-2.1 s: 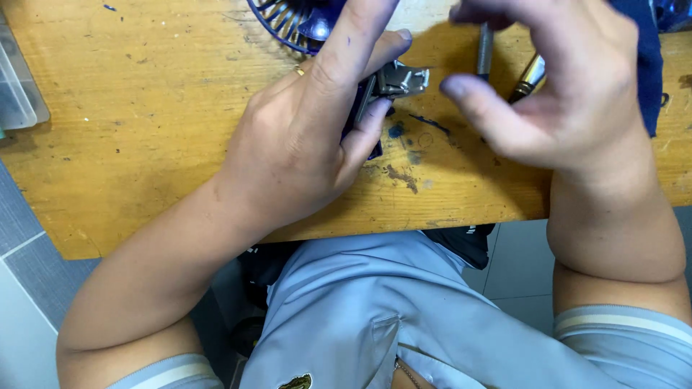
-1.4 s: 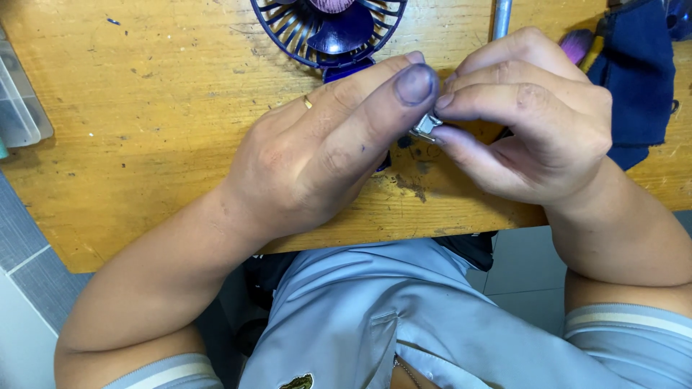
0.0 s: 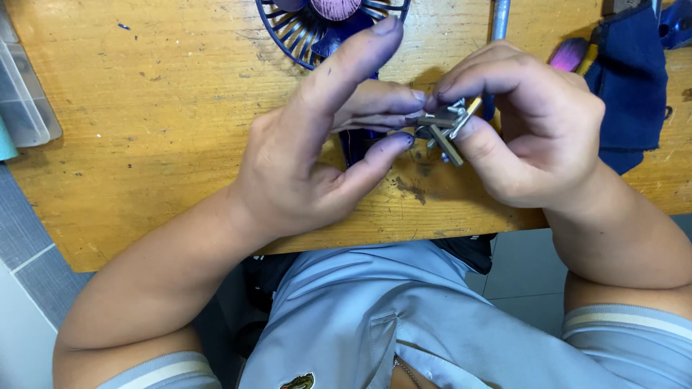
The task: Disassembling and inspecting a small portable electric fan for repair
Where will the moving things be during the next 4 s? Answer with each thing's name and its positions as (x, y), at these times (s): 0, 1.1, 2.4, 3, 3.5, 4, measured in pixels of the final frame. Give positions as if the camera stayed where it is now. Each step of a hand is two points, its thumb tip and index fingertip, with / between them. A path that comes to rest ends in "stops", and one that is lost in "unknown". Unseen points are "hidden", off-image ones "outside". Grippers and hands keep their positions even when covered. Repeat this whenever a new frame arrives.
small magnet with metal bits and screws stuck to it: (446, 122) (420, 112) (428, 139) (419, 136) (415, 106) (427, 104)
left hand: (408, 141)/(377, 42) (404, 143)/(407, 90) (392, 144)/(420, 130) (392, 132)/(417, 111) (405, 131)/(401, 103) (407, 133)/(409, 94)
right hand: (458, 116)/(452, 91) (445, 128)/(438, 104) (440, 139)/(439, 111) (441, 121)/(444, 113) (519, 25)/(517, 35) (559, 21)/(526, 30)

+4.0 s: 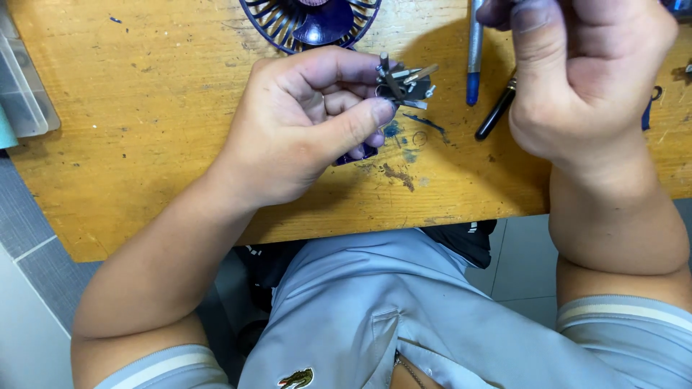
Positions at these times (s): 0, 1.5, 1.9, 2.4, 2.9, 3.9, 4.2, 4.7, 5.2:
small magnet with metal bits and screws stuck to it: (405, 85) (414, 127) (411, 125) (407, 104) (404, 100) (406, 106) (412, 104) (417, 124) (416, 124)
left hand: (386, 114)/(388, 76) (376, 120)/(407, 105) (379, 119)/(398, 109) (390, 126)/(389, 93) (380, 116)/(378, 93) (387, 122)/(384, 98) (392, 134)/(392, 85) (409, 158)/(379, 87) (403, 159)/(379, 94)
right hand: outside/(499, 10) (436, 99)/(431, 92) (441, 104)/(415, 98) (424, 116)/(435, 65) (428, 120)/(437, 80) (418, 100)/(427, 84) (432, 86)/(431, 77) (430, 101)/(443, 88) (439, 113)/(470, 104)

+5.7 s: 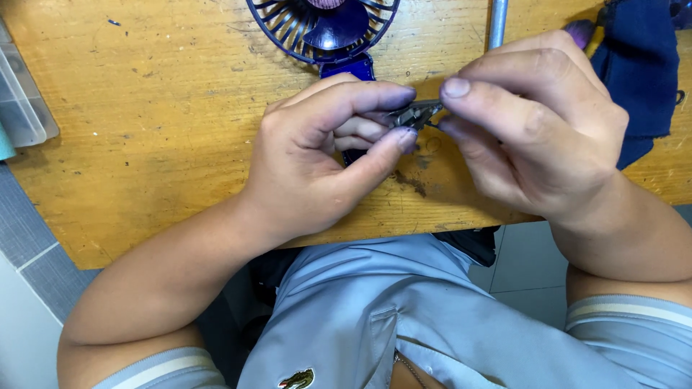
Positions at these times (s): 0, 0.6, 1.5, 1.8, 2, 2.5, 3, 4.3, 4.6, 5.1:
small magnet with metal bits and screws stuck to it: (415, 113) (374, 61) (412, 119) (414, 112) (413, 113) (413, 117) (407, 114) (415, 118) (397, 91) (429, 127)
tiny silver screw: hidden hidden hidden hidden hidden hidden hidden (430, 128) (442, 89) (460, 26)
left hand: (408, 137)/(407, 94) (352, 74)/(356, 33) (391, 131)/(404, 83) (400, 133)/(406, 86) (404, 141)/(405, 95) (399, 134)/(405, 94) (388, 118)/(403, 87) (409, 143)/(413, 98) (379, 117)/(387, 69) (385, 148)/(397, 123)
right hand: (450, 110)/(449, 89) (477, 42)/(472, 32) (439, 116)/(452, 88) (431, 125)/(452, 102) (425, 125)/(442, 109) (412, 142)/(433, 117) (415, 138)/(419, 109) (433, 127)/(453, 116) (497, 18)/(517, 8) (492, 17)/outside

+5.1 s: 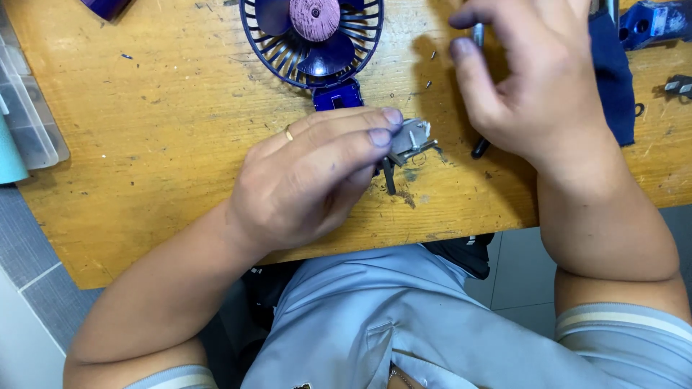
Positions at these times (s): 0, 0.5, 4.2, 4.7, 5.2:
small magnet with metal bits and screws stuck to it: (410, 142) (424, 139) (438, 143) stops
gray precision screwdriver: hidden hidden hidden (505, 19) (559, 18)
tiny silver screw: (434, 55) (434, 55) hidden hidden (406, 61)
left hand: (374, 161)/(382, 139) (372, 152)/(396, 131) (349, 113)/(352, 80) (349, 106)/(353, 73) (331, 84)/(363, 62)
right hand: (463, 49)/(463, 32) (436, 156)/(432, 107) unknown

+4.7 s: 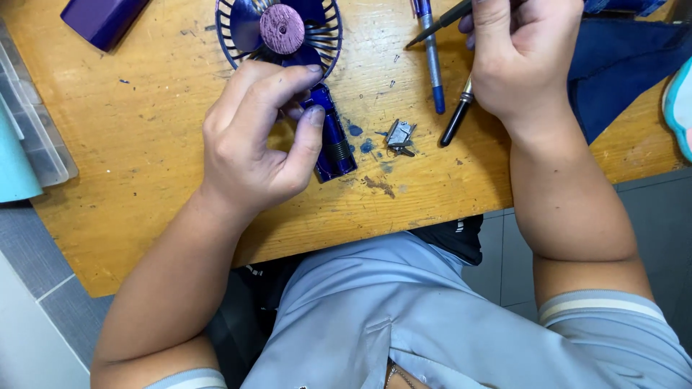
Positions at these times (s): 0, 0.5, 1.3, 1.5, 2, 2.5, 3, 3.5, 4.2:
gray precision screwdriver: (449, 17) (481, 12) (473, 66) (475, 76) (458, 93) (459, 95) (463, 84) (459, 79) (424, 74)
tiny silver screw: hidden (362, 61) (342, 75) (337, 79) (323, 89) hidden hidden hidden (318, 60)
left hand: (314, 102)/(312, 73) (294, 84)/(323, 64) (328, 91)/(335, 74) (306, 81)/(325, 102) (308, 80)/(333, 86) (313, 83)/(335, 95) (310, 88)/(327, 95) (297, 99)/(308, 29) (364, 160)/(332, 99)
right hand: outside/(476, 28) outside (510, 75)/(497, 49) (530, 83)/(504, 60) (470, 106)/(460, 75) (474, 106)/(466, 73) (469, 99)/(466, 66) (489, 88)/(472, 59) (404, 87)/(418, 54)

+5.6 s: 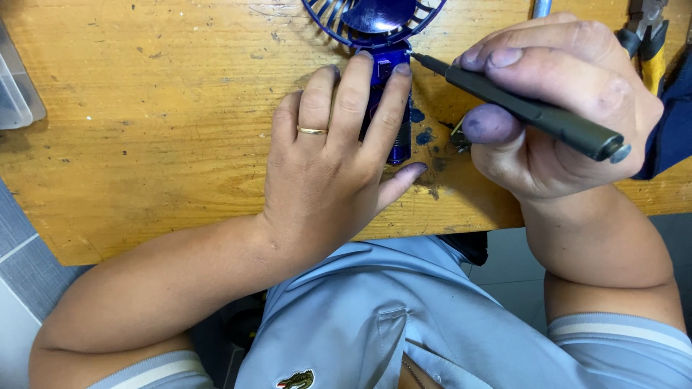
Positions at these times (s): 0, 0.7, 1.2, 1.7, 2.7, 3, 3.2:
gray precision screwdriver: (524, 107) (514, 107) (517, 79) (513, 38) (490, 60) (476, 70) (467, 60)
right hand: (480, 114)/(503, 62) (472, 117)/(488, 59) (465, 82)/(470, 43) (491, 60)/(510, 8) (437, 67)/(477, 49) (437, 70)/(469, 54) (453, 77)/(472, 20)

